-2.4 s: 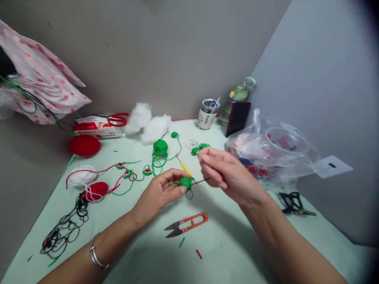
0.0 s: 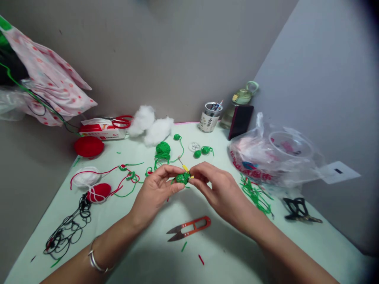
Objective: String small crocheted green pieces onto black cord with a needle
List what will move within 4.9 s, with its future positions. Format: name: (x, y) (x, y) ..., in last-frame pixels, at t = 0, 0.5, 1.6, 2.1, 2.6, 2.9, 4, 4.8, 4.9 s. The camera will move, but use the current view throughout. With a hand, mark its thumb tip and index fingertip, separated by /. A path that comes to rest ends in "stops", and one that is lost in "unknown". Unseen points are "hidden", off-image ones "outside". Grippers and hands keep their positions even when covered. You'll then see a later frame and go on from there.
green crocheted ball: (182, 178) (180, 181) (183, 177) (177, 174) (173, 167) (172, 169) (175, 173) stops
metal sewing needle: (189, 177) (183, 176) (227, 155) (205, 177) (189, 179) (180, 177) stops
short black cord: (188, 186) hidden (203, 174) (195, 176) (184, 175) (179, 185) hidden (180, 168) (181, 169)
left hand: (185, 182)/(182, 173) (187, 186)/(183, 180) (184, 184)/(190, 170) (181, 181)/(183, 169) (177, 172)/(175, 160) (176, 173)/(171, 164) (179, 175)/(170, 172) stops
right hand: (192, 179)/(191, 182) (196, 186)/(184, 187) (226, 164)/(224, 166) (221, 189)/(217, 190) (193, 182)/(193, 189) (184, 182)/(184, 189) (181, 181)/(182, 188) (183, 183)/(185, 189) (184, 182)/(186, 190)

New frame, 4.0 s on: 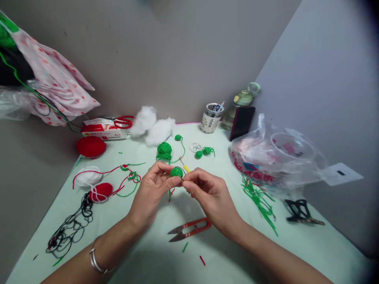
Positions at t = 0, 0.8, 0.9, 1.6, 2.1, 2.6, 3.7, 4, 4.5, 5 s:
green crocheted ball: (176, 174) (177, 173) (178, 175) (192, 189) (191, 189) (191, 186) (181, 181) (181, 181) (181, 178) (191, 188)
metal sewing needle: (182, 180) (182, 179) (184, 180) (196, 175) (197, 168) (209, 155) (187, 180) (187, 180) (195, 164) (213, 151)
short black cord: hidden (182, 169) (182, 169) (198, 186) (200, 190) (201, 171) (188, 191) (186, 192) (193, 188) (206, 183)
left hand: (181, 176)/(172, 172) (181, 176)/(174, 170) (183, 177)/(174, 172) (195, 192)/(194, 184) (196, 195)/(195, 185) (193, 190)/(193, 180) (181, 184)/(182, 178) (181, 185)/(180, 178) (185, 183)/(181, 175) (192, 196)/(194, 186)
right hand: (183, 181)/(184, 188) (185, 184)/(186, 189) (186, 182)/(187, 190) (196, 167)/(197, 173) (199, 165)/(200, 172) (214, 158)/(211, 158) (190, 185)/(188, 187) (187, 186)/(189, 188) (199, 169)/(196, 171) (216, 157)/(214, 162)

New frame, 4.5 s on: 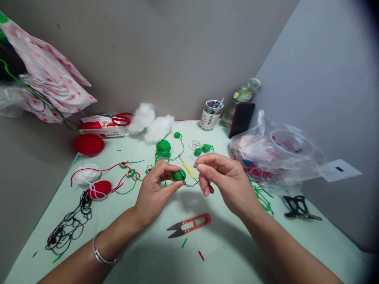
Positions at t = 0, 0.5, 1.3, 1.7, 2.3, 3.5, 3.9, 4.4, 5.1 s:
green crocheted ball: (179, 175) (190, 185) (177, 169) (175, 171) (174, 169) (188, 183) (180, 171) (178, 172) (185, 179)
metal sewing needle: (194, 161) (212, 147) (185, 174) (182, 175) (181, 171) (209, 152) (189, 172) (188, 173) (191, 176)
short black cord: (192, 185) (205, 179) (185, 175) (180, 175) (182, 176) (204, 178) (191, 179) (190, 181) (196, 190)
left hand: (184, 180)/(180, 173) (191, 193)/(193, 183) (181, 176)/(178, 164) (180, 176)/(173, 167) (181, 175)/(174, 167) (190, 188)/(192, 179) (183, 175)/(182, 164) (182, 177)/(182, 167) (186, 184)/(189, 173)
right hand: (198, 165)/(195, 168) (215, 153)/(213, 159) (196, 176)/(190, 182) (187, 176)/(185, 183) (184, 176)/(181, 175) (210, 152)/(211, 159) (202, 172)/(196, 176) (202, 174)/(196, 181) (196, 176)/(191, 181)

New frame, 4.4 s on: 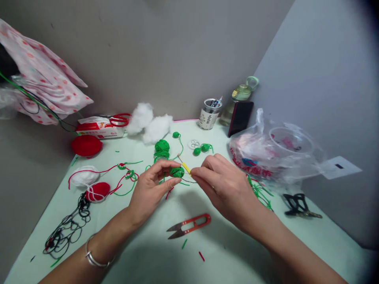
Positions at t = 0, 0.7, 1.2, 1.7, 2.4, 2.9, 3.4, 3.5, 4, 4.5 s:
green crocheted ball: (177, 172) (183, 179) (185, 181) (183, 177) (188, 187) (183, 175) (177, 170) (178, 171) (181, 176) (180, 178)
metal sewing needle: (187, 174) (189, 176) (190, 175) (187, 171) (186, 170) (194, 160) (188, 172) (188, 173) (188, 176) (186, 177)
short black cord: (188, 181) (195, 190) (195, 192) (187, 187) (191, 179) (193, 174) (188, 173) (188, 173) (191, 182) (187, 183)
left hand: (181, 178)/(180, 167) (185, 184)/(188, 173) (185, 183)/(191, 173) (186, 182)/(182, 173) (191, 192)/(189, 189) (185, 182)/(184, 169) (180, 177)/(177, 166) (180, 177)/(177, 166) (184, 183)/(183, 171) (185, 185)/(182, 172)
right hand: (200, 174)/(195, 181) (195, 176)/(190, 181) (192, 179)/(193, 183) (193, 175)/(187, 176) (188, 173)/(187, 180) (198, 167)/(195, 170) (203, 172)/(193, 177) (203, 173)/(194, 178) (196, 175)/(190, 181) (187, 178)/(186, 182)

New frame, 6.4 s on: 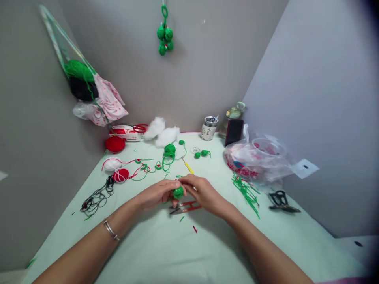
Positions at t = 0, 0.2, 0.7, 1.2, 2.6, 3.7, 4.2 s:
green crocheted ball: (178, 192) (174, 204) (170, 212) (170, 209) (163, 197) (169, 204) (171, 208)
metal sewing needle: (179, 181) (181, 191) (185, 184) (178, 189) hidden hidden (171, 194)
orange thread snips: (187, 207) (187, 207) (187, 207) (187, 207) (184, 194) (178, 196) (179, 200)
left hand: (182, 182)/(186, 195) (179, 195)/(183, 201) (175, 207)/(173, 206) (172, 202)/(180, 201) (167, 202)/(171, 182) (171, 208)/(175, 185) (174, 213)/(178, 187)
right hand: (186, 187)/(177, 183) (185, 193)/(183, 196) (185, 190)/(188, 194) (184, 186)/(184, 190) (189, 204)/(183, 200) (177, 203)/(180, 203) (176, 205)/(179, 208)

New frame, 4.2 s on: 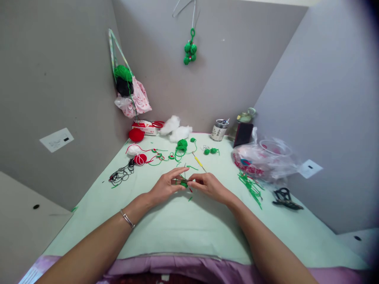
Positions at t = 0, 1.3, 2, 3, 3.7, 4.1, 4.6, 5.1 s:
green crocheted ball: (184, 183) (196, 171) (180, 172) (169, 165) (178, 163) stops
metal sewing needle: (185, 174) hidden (192, 172) (200, 170) (189, 177) (195, 173) (197, 174) (198, 171)
orange thread snips: (189, 182) (200, 197) stops
left hand: (186, 188)/(191, 169) (169, 165)/(169, 157) (181, 170)/(182, 173) (170, 167)/(170, 163) (186, 181)/(186, 182) (142, 166)/(140, 169) (125, 167)/(125, 167) (120, 157)/(120, 159)
right hand: (188, 183)/(190, 188) (198, 167)/(193, 168) (192, 171)/(191, 175) (195, 181)/(196, 175) (189, 174)/(190, 176) (194, 174)/(196, 178) stops

